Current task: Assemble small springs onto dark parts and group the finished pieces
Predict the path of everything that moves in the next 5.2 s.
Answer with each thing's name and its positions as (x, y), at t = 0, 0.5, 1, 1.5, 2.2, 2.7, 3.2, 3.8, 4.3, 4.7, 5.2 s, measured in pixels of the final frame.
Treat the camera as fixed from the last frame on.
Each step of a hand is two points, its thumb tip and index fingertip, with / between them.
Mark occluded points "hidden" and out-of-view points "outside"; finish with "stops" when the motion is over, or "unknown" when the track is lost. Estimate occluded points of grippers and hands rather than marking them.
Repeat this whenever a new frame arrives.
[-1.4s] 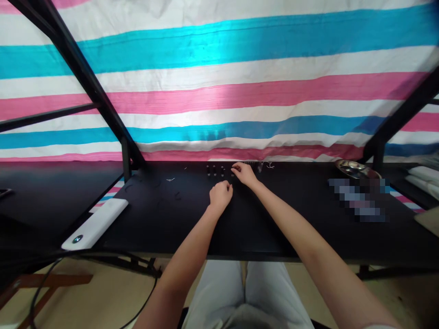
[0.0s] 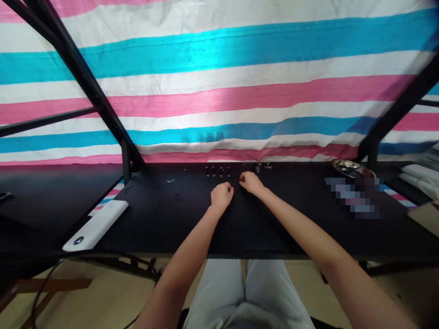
small dark cylindrical part: hidden hidden (259, 167) (254, 169) (236, 183) (241, 183) (240, 188) (236, 187) (239, 184) (246, 172) (237, 171)
left hand: (233, 189)/(231, 191) (233, 189)/(232, 191) (234, 189)/(233, 191) (235, 189)/(234, 191) (240, 184)/(238, 180) (246, 187)/(243, 183) (248, 190)/(246, 187) (238, 191)/(239, 188) (239, 189)/(239, 184) (235, 190)/(237, 190) (236, 191)/(238, 191)
right hand: (241, 182)/(240, 181) (260, 167)/(263, 165) (259, 165)/(258, 165) (254, 170)/(253, 168) (253, 175)/(248, 177) (249, 179)/(245, 174) (247, 180)/(239, 176) (238, 188)/(236, 185) (241, 182)/(240, 183) (245, 170)/(245, 172) (234, 173)/(236, 172)

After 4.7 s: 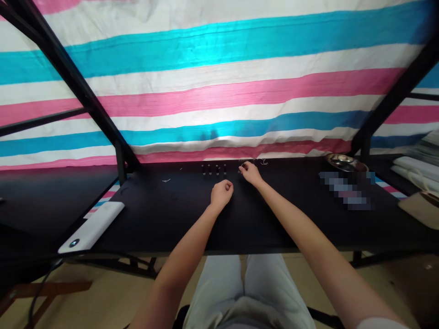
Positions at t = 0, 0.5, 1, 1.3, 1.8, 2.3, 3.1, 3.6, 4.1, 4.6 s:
small dark cylindrical part: (241, 169) (232, 168) stops
small dark cylindrical part: (253, 164) (253, 164) (253, 164) (253, 164) (253, 164) (251, 162) (251, 163) (236, 178) (236, 182) (239, 184)
left hand: (231, 188)/(233, 187) (231, 188)/(234, 188) (232, 188)/(234, 188) (232, 189)/(234, 189) (233, 189)/(235, 189) (234, 190)/(235, 190) (234, 189)/(235, 190) (234, 183)/(233, 177) (237, 186)/(237, 183) (243, 186)/(241, 183)
right hand: (240, 167)/(241, 169) (230, 170)/(232, 169) (230, 175)/(232, 172) (240, 178)/(241, 175) (254, 161)/(258, 158) (251, 160)/(251, 160) (251, 163)/(249, 163) (244, 177)/(240, 176) (239, 184)/(233, 182) (246, 178)/(240, 175)

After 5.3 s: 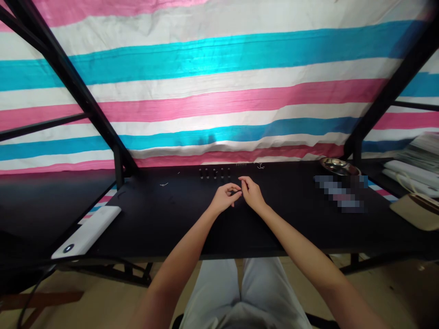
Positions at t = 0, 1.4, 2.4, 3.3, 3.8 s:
small dark cylindrical part: (235, 191) (234, 189) (241, 175) (236, 173) (235, 173)
left hand: (241, 194)/(240, 190) (240, 192)/(240, 189) (231, 190)/(232, 185) (232, 192)/(233, 188) (231, 189)/(231, 192)
right hand: (244, 182)/(238, 179) (245, 182)/(233, 177) (242, 170)/(242, 172) (233, 180)/(235, 173) (249, 188)/(248, 184)

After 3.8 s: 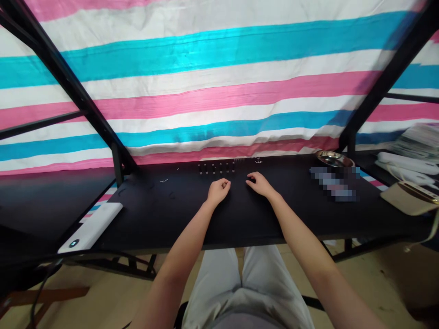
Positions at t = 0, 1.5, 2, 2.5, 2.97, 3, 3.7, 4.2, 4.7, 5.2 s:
small dark cylindrical part: (234, 167) (234, 167) (234, 167) (234, 167) (234, 166) (233, 166) (233, 174) stops
left hand: (229, 183)/(229, 186) (232, 185)/(233, 188) (233, 186)/(233, 188) (233, 186)/(233, 188) (232, 185)/(233, 188) (232, 185)/(233, 188) (232, 176)/(231, 176) (231, 178)/(230, 175) (229, 179)/(231, 176) (228, 177)/(230, 181)
right hand: (246, 181)/(246, 177) (244, 184)/(243, 179) (244, 184)/(243, 179) (239, 179)/(238, 173) (232, 169)/(233, 168) (232, 169)/(233, 168) (237, 177)/(233, 173) (240, 171)/(239, 181) stops

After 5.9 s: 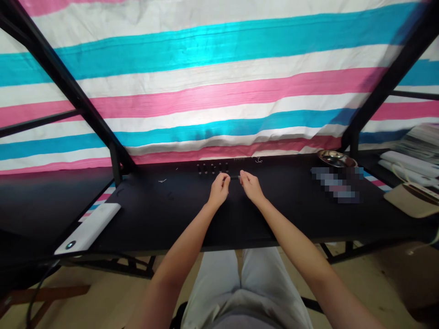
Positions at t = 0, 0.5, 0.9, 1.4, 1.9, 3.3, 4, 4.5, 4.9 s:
right hand: (242, 171)/(242, 184) (243, 171)/(245, 186) (244, 170)/(245, 186) (243, 171)/(245, 187) (240, 172)/(245, 187) (238, 177)/(241, 190) (237, 179)/(241, 190) (243, 174)/(241, 182) (236, 178)/(235, 187)

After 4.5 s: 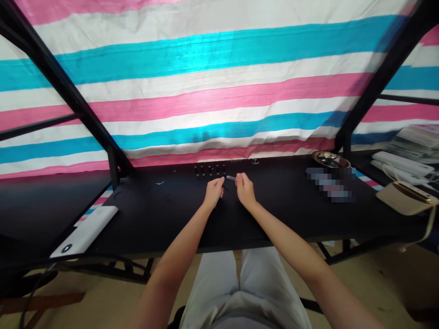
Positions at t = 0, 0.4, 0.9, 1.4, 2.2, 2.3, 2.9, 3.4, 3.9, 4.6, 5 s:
small dark cylindrical part: (228, 179) (228, 182) (229, 182) (225, 179) (235, 178) (241, 173) (246, 163) stops
right hand: (239, 175)/(238, 184) (232, 179)/(232, 188) (235, 178)/(233, 187) (226, 184)/(228, 190) (233, 181)/(236, 185) (237, 176)/(240, 180) (245, 165)/(246, 168) (243, 167)/(245, 168) (248, 168)/(246, 168) (242, 181)/(245, 180) (223, 175)/(225, 171)

